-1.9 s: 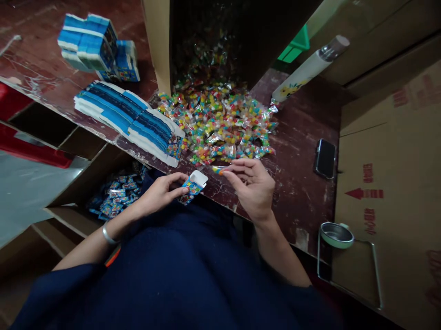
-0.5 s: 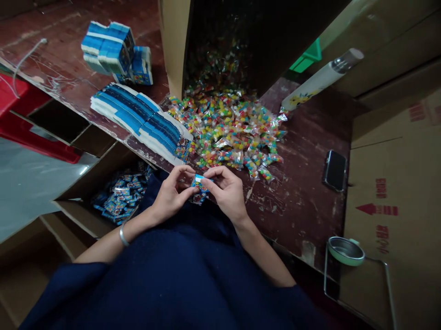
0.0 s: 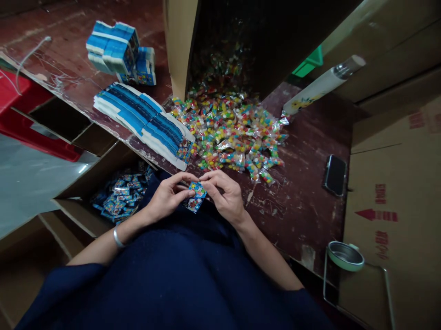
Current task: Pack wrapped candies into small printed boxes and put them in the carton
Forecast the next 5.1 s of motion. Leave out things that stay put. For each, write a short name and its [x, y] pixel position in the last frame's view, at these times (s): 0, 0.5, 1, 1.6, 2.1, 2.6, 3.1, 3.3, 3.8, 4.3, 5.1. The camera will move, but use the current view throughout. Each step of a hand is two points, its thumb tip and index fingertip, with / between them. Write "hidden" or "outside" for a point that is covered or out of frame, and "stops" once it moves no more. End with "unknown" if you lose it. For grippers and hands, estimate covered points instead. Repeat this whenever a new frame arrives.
small blue printed box: [184, 150] [185, 150] [180, 167] [193, 183] [190, 180] [194, 179] [195, 192] [195, 194] [194, 193] [191, 209] [202, 189]
clear packet of colorful candies: hidden hidden hidden hidden hidden hidden hidden hidden hidden [225, 162] [212, 171]
left hand: [197, 193]/[198, 184] [161, 180]/[161, 176] [178, 167]/[186, 162] [198, 189]/[199, 185] [192, 181]/[183, 171] [190, 182]/[184, 158] [194, 191]/[193, 180] [194, 190]/[187, 178] [193, 192]/[196, 174] [192, 203]/[188, 195] [203, 194]/[202, 186]
right hand: [205, 183]/[204, 192] [181, 166]/[181, 162] [189, 197]/[183, 190] [199, 188]/[208, 176] [196, 178]/[202, 175] [197, 179]/[202, 164] [200, 180]/[200, 183] [200, 179]/[205, 178] [200, 179]/[204, 184] [223, 170]/[219, 168] [220, 166]/[222, 168]

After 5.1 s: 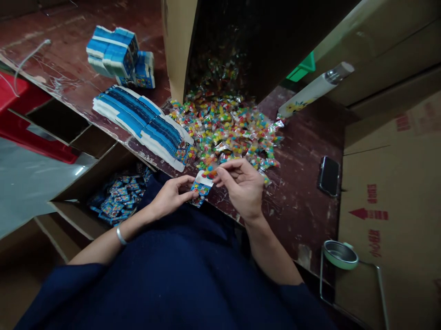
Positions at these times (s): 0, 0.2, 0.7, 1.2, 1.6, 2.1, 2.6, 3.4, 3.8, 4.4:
small blue printed box: [201, 190] [200, 186] [199, 188] [198, 190] [196, 190] [176, 188] hidden hidden hidden hidden
small blue printed box: [182, 151] [182, 151] [182, 151] [182, 151] [182, 151] [182, 151] [183, 150] [189, 187] [192, 179] [190, 192]
left hand: [202, 195]/[200, 187] [201, 191]/[200, 181] [202, 190]/[197, 178] [202, 190]/[189, 177] [196, 192]/[191, 174] [176, 189]/[181, 181] [171, 172]/[169, 176] [194, 196]/[196, 190] [194, 181]/[188, 172] [193, 190]/[187, 179]
right hand: [218, 168]/[220, 170] [207, 175]/[205, 177] [201, 183]/[204, 172] [202, 181]/[202, 170] [196, 177]/[200, 177] [192, 174]/[191, 172] [188, 166]/[184, 168] [191, 188]/[202, 183] [198, 177]/[200, 178] [198, 181]/[202, 179]

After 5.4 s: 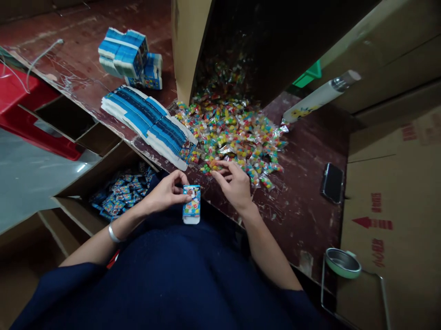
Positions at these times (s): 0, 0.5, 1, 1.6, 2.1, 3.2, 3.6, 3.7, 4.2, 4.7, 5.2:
small blue printed box: [192, 204] [190, 184] [200, 182] [199, 192] [193, 193] hidden hidden hidden hidden hidden hidden
small blue printed box: [187, 151] [187, 151] [187, 151] [187, 151] [187, 151] [181, 171] [191, 192] [195, 186] [193, 180] [197, 183] [194, 187]
left hand: [194, 199]/[189, 186] [185, 192]/[182, 186] [200, 191]/[197, 169] [202, 194]/[196, 170] [194, 195]/[197, 180] [181, 173]/[189, 164] [194, 203]/[203, 187] [196, 197]/[202, 184] [195, 181]/[192, 179] [194, 186]/[195, 170] [195, 185]/[187, 169]
right hand: [210, 173]/[212, 165] [228, 165]/[227, 163] [208, 179]/[207, 172] [204, 179]/[206, 181] [203, 177]/[200, 186] [186, 196]/[184, 183] [194, 189]/[204, 185] [196, 186]/[205, 177] [199, 178]/[201, 178] [200, 181]/[202, 168] [202, 174]/[203, 172]

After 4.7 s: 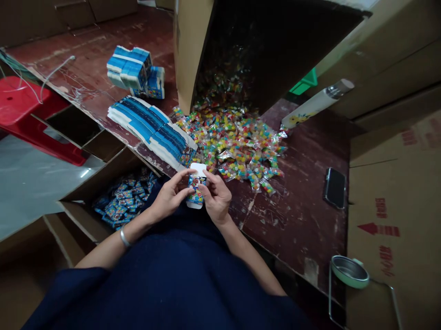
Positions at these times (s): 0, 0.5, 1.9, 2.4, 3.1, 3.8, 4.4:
small blue printed box: [197, 187] [194, 190] [183, 209] [203, 195] [205, 190] [201, 195] [193, 191]
clear packet of colorful candies: hidden hidden [213, 182] [225, 180] hidden hidden hidden
left hand: [195, 190]/[195, 174] [195, 189]/[187, 174] [176, 206]/[180, 201] [201, 202]/[203, 188] [203, 197]/[200, 178] [204, 193]/[194, 179] [194, 192]/[195, 177]
right hand: [200, 185]/[202, 173] [202, 178]/[203, 176] [212, 186]/[214, 184] [228, 176]/[232, 174] [209, 185]/[207, 188] [205, 183]/[210, 179] [199, 175]/[202, 183]

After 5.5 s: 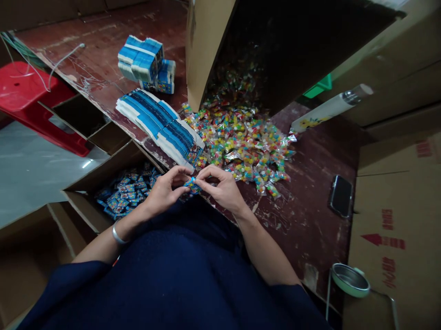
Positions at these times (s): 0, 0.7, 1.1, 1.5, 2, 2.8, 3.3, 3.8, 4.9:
small blue printed box: [195, 155] [195, 155] [189, 165] [201, 189] [202, 185] [213, 184] [212, 187] [207, 196] [196, 210]
left hand: [193, 189]/[191, 175] [163, 171]/[163, 160] [186, 164]/[188, 170] [199, 201]/[212, 186] [200, 191]/[212, 187] [217, 191]/[214, 189] [212, 193]/[210, 171] [208, 196]/[204, 183] [197, 208]/[200, 192]
right hand: [193, 179]/[197, 184] [186, 170]/[189, 164] [200, 183]/[193, 183] [205, 194]/[205, 177] [204, 198]/[204, 185] [219, 188]/[222, 183] [216, 185]/[221, 171] [215, 186]/[215, 184] [208, 172]/[206, 164]

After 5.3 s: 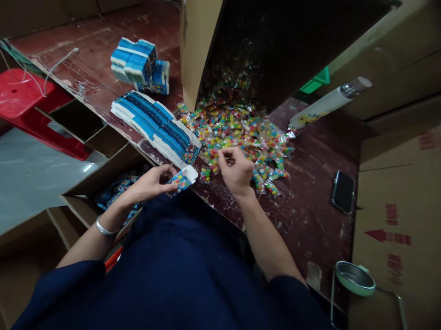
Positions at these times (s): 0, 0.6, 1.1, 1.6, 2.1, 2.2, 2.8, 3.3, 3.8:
small blue printed box: [183, 180] [201, 179] [204, 191] [201, 188] [185, 189] [167, 176] hidden hidden hidden
small blue printed box: [192, 154] [192, 154] [192, 154] [192, 154] [192, 154] [192, 154] [188, 164] [195, 192] [197, 181]
left hand: [180, 189]/[178, 183] [202, 189]/[196, 165] [207, 194]/[197, 174] [200, 194]/[201, 172] [185, 188]/[184, 174] [169, 182]/[170, 170] [179, 162]/[184, 171] [198, 198]/[204, 190] [200, 183]/[192, 173]
right hand: [218, 153]/[217, 156] [206, 177]/[207, 168] [208, 180]/[212, 174] [202, 175]/[207, 177] [195, 174]/[193, 177] [188, 174]/[190, 165] [198, 183]/[191, 182] [195, 195]/[202, 183] [203, 179]/[203, 183]

